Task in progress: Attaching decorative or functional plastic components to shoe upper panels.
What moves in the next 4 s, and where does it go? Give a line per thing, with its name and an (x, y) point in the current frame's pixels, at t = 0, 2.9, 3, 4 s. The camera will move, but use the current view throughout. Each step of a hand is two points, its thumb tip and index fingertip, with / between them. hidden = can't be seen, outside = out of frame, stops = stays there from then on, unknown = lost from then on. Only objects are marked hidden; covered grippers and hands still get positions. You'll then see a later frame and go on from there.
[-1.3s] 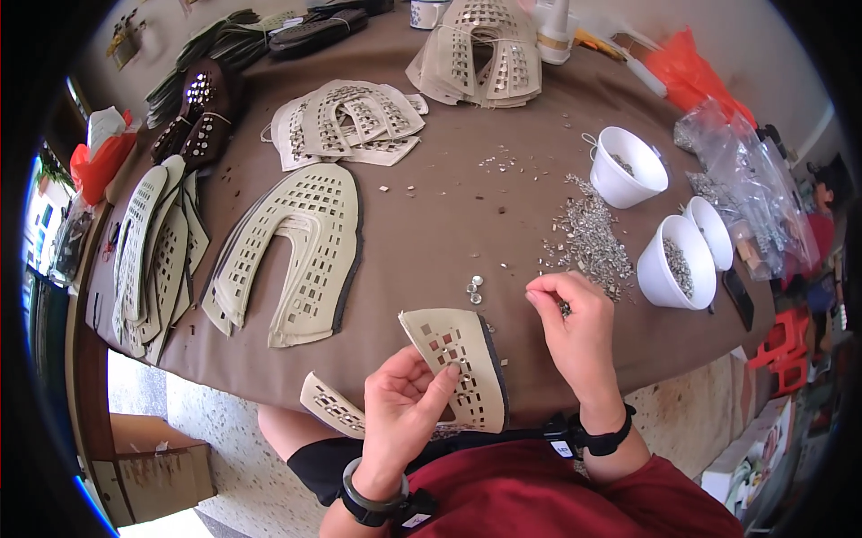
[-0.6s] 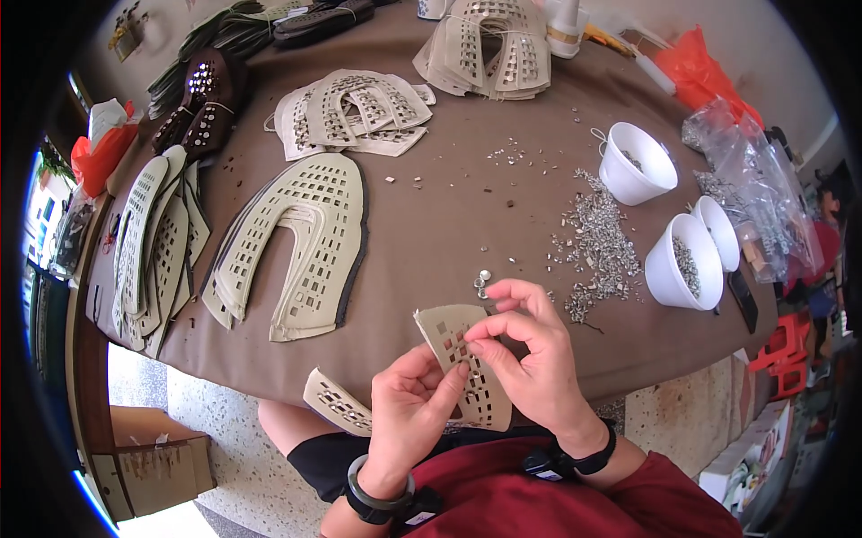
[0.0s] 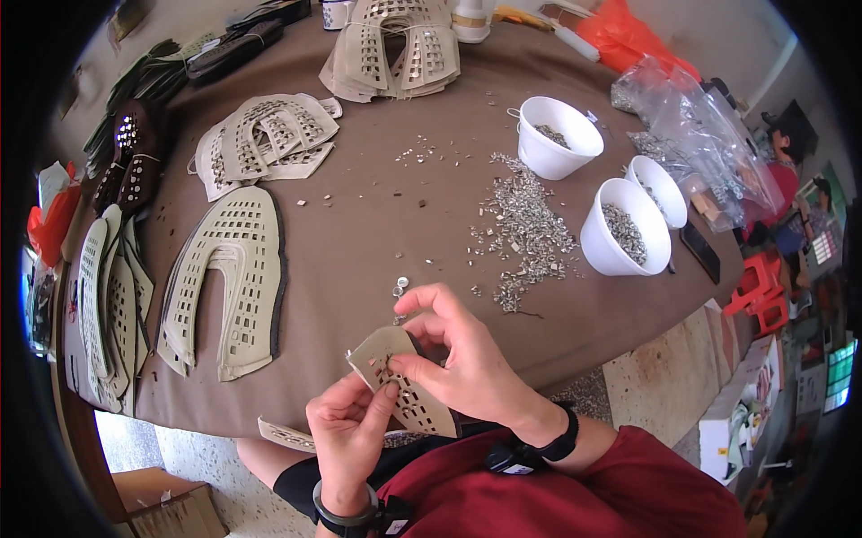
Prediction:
beige perforated shoe upper panel: (408, 395) (420, 391) (421, 392) (427, 406)
small silver stud: hidden (429, 342) (426, 343) (418, 363)
left hand: (391, 386)/(385, 360) (408, 371)/(408, 348) (410, 370)/(410, 347) (418, 387)/(416, 371)
right hand: (392, 361)/(401, 314) (435, 338)/(428, 334) (432, 342)/(425, 337) (421, 363)/(420, 350)

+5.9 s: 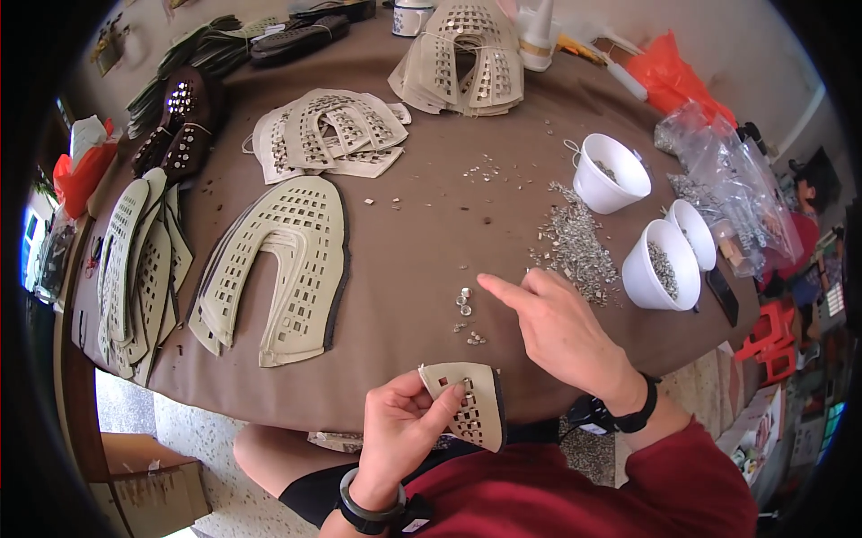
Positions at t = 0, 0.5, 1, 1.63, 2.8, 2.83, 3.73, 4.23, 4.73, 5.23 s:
beige perforated shoe upper panel: (473, 408) (474, 407) (473, 404) (472, 410) (456, 405) (453, 409) (474, 363) (340, 400) (323, 367) (405, 332)
small silver stud: hidden hidden (483, 344) (455, 379) hidden hidden hidden hidden hidden hidden
left hand: (460, 387)/(464, 375) (464, 385)/(469, 373) (460, 378)/(462, 367) (462, 385)/(461, 359) (435, 400)/(432, 379) (428, 403)/(424, 382) (329, 385)/(306, 336) (184, 420)/(170, 387) (248, 443)/(223, 430) (455, 464)/(474, 452)
right hand: (526, 308)/(488, 279) (467, 290)/(426, 265) (484, 338)/(481, 334) (463, 368)/(461, 364) (456, 417)/(461, 335) (460, 430)/(462, 333) (497, 334)/(487, 315) (457, 449)/(401, 355) (419, 429)/(409, 339) (484, 351)/(469, 299)

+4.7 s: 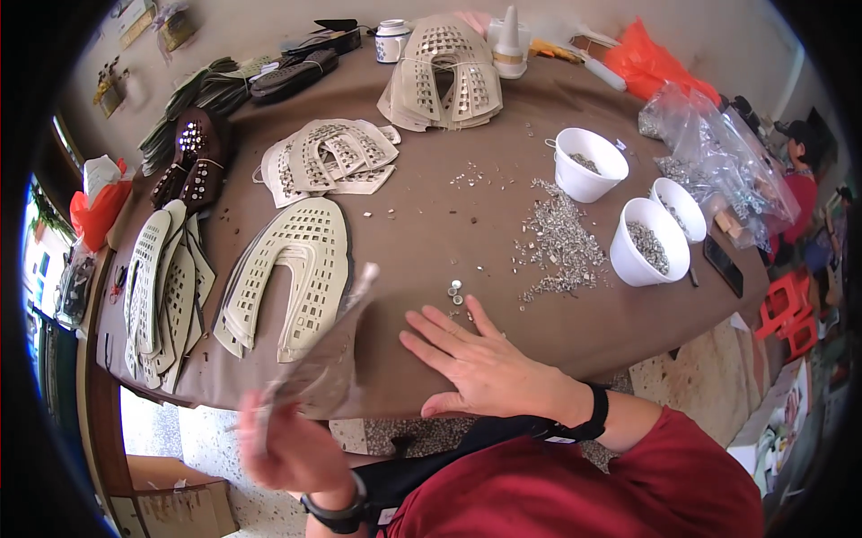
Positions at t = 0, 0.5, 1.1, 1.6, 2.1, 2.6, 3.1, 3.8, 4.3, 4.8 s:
beige perforated shoe upper panel: (327, 356) (402, 328) (461, 252) (477, 248) (467, 248) (467, 252) (463, 251) (466, 252) (461, 242) (459, 251)
left hand: (262, 426)/(240, 412) (458, 449)/(474, 435) (474, 431)/(480, 412) (487, 424)/(490, 400) (434, 376)/(433, 355) (491, 417)/(494, 394) (444, 401)/(442, 377) (455, 401)/(438, 353) (446, 382)/(432, 349) (447, 395)/(430, 364)
right hand: (422, 418)/(408, 335) (476, 340)/(457, 292) (522, 278)/(513, 273) (535, 277)/(525, 236) (499, 342)/(507, 275) (520, 302)/(507, 256) (500, 332)/(490, 289) (515, 268)/(511, 236) (510, 246)/(496, 222) (478, 286)/(480, 277)

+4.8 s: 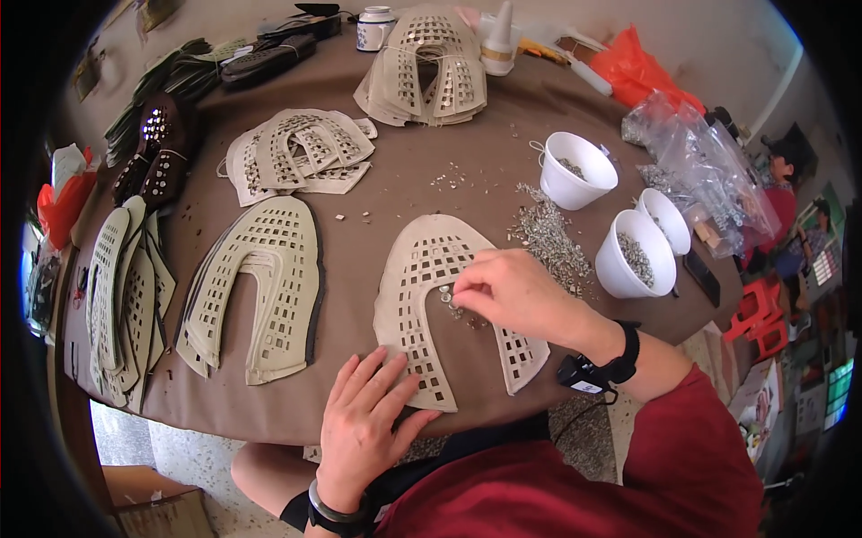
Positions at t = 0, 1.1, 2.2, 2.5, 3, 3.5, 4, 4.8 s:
round silver stud: (454, 300) (491, 351) (515, 355) (510, 356) (515, 353) (512, 358) (503, 366) (505, 362)
round silver stud: (446, 297) (446, 297) hidden hidden (441, 305) (485, 332) (517, 364) (513, 357)
left hand: (431, 412)/(413, 380) (433, 385)/(415, 363) (434, 316)/(433, 301) (434, 315)/(433, 295) (432, 317)/(431, 301) (473, 342)/(473, 335) (510, 376)/(510, 368) (503, 371)/(508, 362)
right hand: (462, 297)/(464, 287) (504, 352)/(509, 350) (527, 351)/(526, 344) (525, 353)/(522, 344) (527, 348)/(524, 340) (525, 357)/(524, 349) (528, 365)/(519, 359) (526, 358)/(518, 352)

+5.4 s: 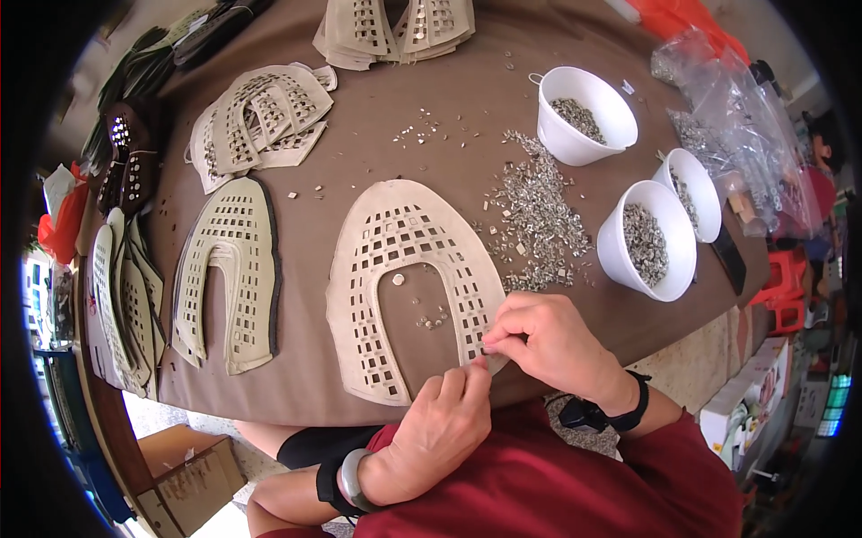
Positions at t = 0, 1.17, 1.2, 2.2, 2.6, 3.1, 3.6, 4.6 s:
round silver stud: (399, 280) (398, 292) (396, 293) (371, 346) (386, 351) (416, 345) (468, 337) hidden
pinch of round silver studs: hidden hidden hidden (695, 184) (422, 369) (429, 351) hidden hidden
left hand: (472, 396)/(471, 365) (390, 293)/(391, 288) (388, 296)/(389, 290) (372, 353)/(369, 337) (381, 352)/(379, 339) (410, 345)/(409, 335) (460, 338)/(462, 328) (459, 353)/(480, 331)
right hand: (492, 343)/(492, 339) (672, 217)/(668, 209) (683, 210)/(678, 202) (690, 194)/(689, 185) (435, 375)/(426, 367) (474, 325)/(466, 311) (499, 317)/(493, 304) (491, 311)/(491, 307)

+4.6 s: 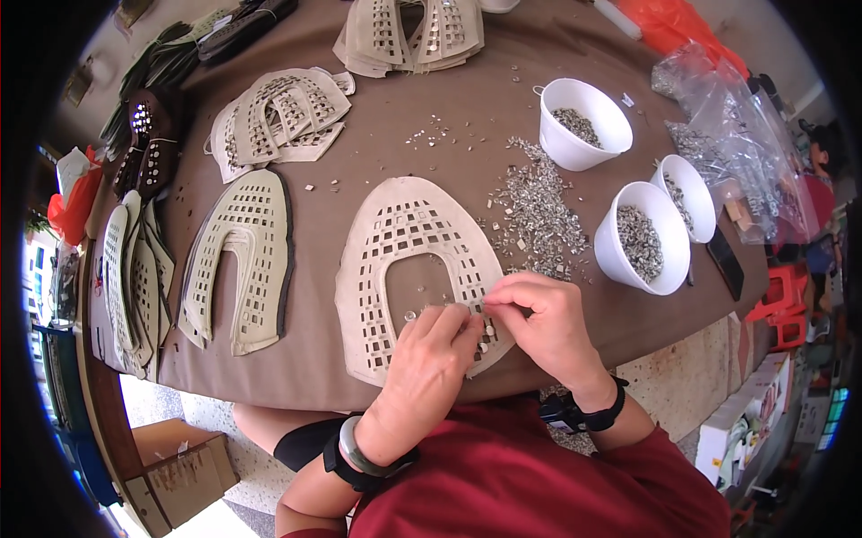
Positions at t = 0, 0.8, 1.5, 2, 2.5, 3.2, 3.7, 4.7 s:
pinch of round silver studs: hidden hidden (438, 337) (428, 314) stops
left hand: (461, 343)/(481, 322) (490, 366)/(483, 324) (425, 322)/(434, 283) (436, 361)/(456, 317) (465, 343)/(465, 326) (455, 328)/(459, 319) (450, 353)/(466, 333) (458, 355)/(476, 331)
right hand: (492, 303)/(492, 298) (537, 290)/(534, 283) (474, 368)/(468, 357) (521, 290)/(518, 279) (495, 320)/(495, 311) (489, 321)/(489, 311) (490, 322)/(487, 310) (484, 312)/(481, 305)

